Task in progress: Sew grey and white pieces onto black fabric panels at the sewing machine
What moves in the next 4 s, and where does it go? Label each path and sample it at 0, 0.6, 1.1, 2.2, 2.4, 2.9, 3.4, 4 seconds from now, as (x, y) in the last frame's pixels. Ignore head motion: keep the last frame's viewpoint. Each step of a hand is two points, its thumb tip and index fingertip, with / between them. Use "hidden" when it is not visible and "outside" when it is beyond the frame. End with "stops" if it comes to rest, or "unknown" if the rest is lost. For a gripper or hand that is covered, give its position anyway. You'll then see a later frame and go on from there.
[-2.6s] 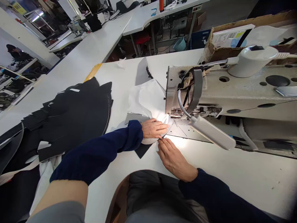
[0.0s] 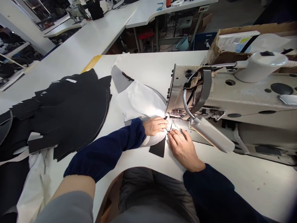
grey and white piece with black backing: (144, 107) (140, 103) (138, 102) (141, 104) (141, 103) (143, 103) (143, 103) (144, 100)
thin dark pin: (176, 126) (176, 126) (177, 125) (218, 149) (228, 154) stops
left hand: (165, 130)/(167, 129) (167, 128)/(167, 125) (166, 129)/(165, 126) (159, 128)/(164, 126) (163, 125)/(168, 123) (167, 127)/(166, 127) (166, 125)/(167, 126) (165, 125)/(168, 124)
right hand: (170, 139)/(168, 134) (177, 131)/(180, 126) (177, 129)/(180, 128) (211, 141)/(212, 144) (179, 143)/(175, 140) (147, 151)/(152, 136) (146, 151)/(151, 137) (149, 144)/(151, 132)

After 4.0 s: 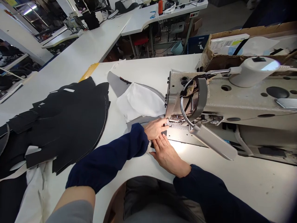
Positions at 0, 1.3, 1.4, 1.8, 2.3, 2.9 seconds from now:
left hand: (164, 130)/(167, 129) (164, 126)/(168, 124) stops

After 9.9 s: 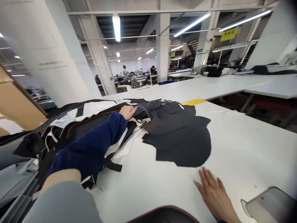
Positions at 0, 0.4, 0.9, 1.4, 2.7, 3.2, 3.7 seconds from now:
grey and white fabric piece with orange piping: (100, 127) (147, 158) (144, 132) hidden (218, 211) (223, 220) outside
black fabric panel: (186, 147) (203, 149) (206, 155) (220, 191) outside hidden hidden
left hand: (135, 110)/(134, 112) (143, 134)/(145, 130) (134, 119)/(132, 118) unknown
right hand: (199, 185)/(200, 171) (198, 172)/(196, 169) (216, 171)/(214, 165) (191, 221)/(205, 202) outside unknown

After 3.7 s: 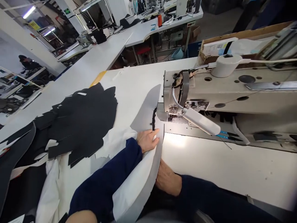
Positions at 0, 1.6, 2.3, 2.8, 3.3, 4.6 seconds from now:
grey and white fabric piece with orange piping: (142, 155) (151, 148) (151, 149) (149, 138) (148, 137) (148, 128)
black fabric panel: hidden hidden (168, 157) hidden hidden (169, 138)
left hand: (158, 138)/(158, 129) (167, 131)/(168, 123) (166, 139)/(169, 129) (169, 159)/(170, 148) (169, 147)/(170, 137) (164, 153)/(166, 143)

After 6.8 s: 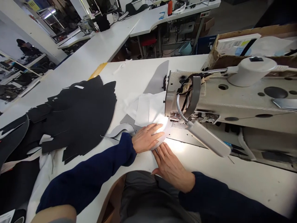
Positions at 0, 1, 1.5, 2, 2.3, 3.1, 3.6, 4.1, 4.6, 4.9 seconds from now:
grey and white fabric piece with orange piping: (150, 113) (151, 112) (151, 112) (149, 108) (150, 107) (147, 105) (148, 104) (148, 104) (147, 104) (144, 106)
black fabric panel: hidden (168, 133) (168, 135) (156, 142) (140, 151) (147, 149) (146, 149) (146, 149) (151, 149) (156, 150)
left hand: (158, 140)/(164, 134) (164, 135)/(169, 129) (161, 137)/(169, 132) (166, 132)/(168, 131) (163, 134)/(167, 131) (165, 128)/(169, 127) (160, 133)/(166, 132) (159, 133)/(166, 129) (163, 132)/(169, 127) (166, 131)/(170, 123)
right hand: (150, 172)/(153, 147) (156, 163)/(159, 143) (155, 161)/(159, 143) (156, 156)/(160, 140) (153, 161)/(155, 142) (154, 157)/(159, 139) (155, 153)/(158, 138) (156, 154)/(160, 139) (160, 149)/(164, 138) (164, 145)/(168, 136)

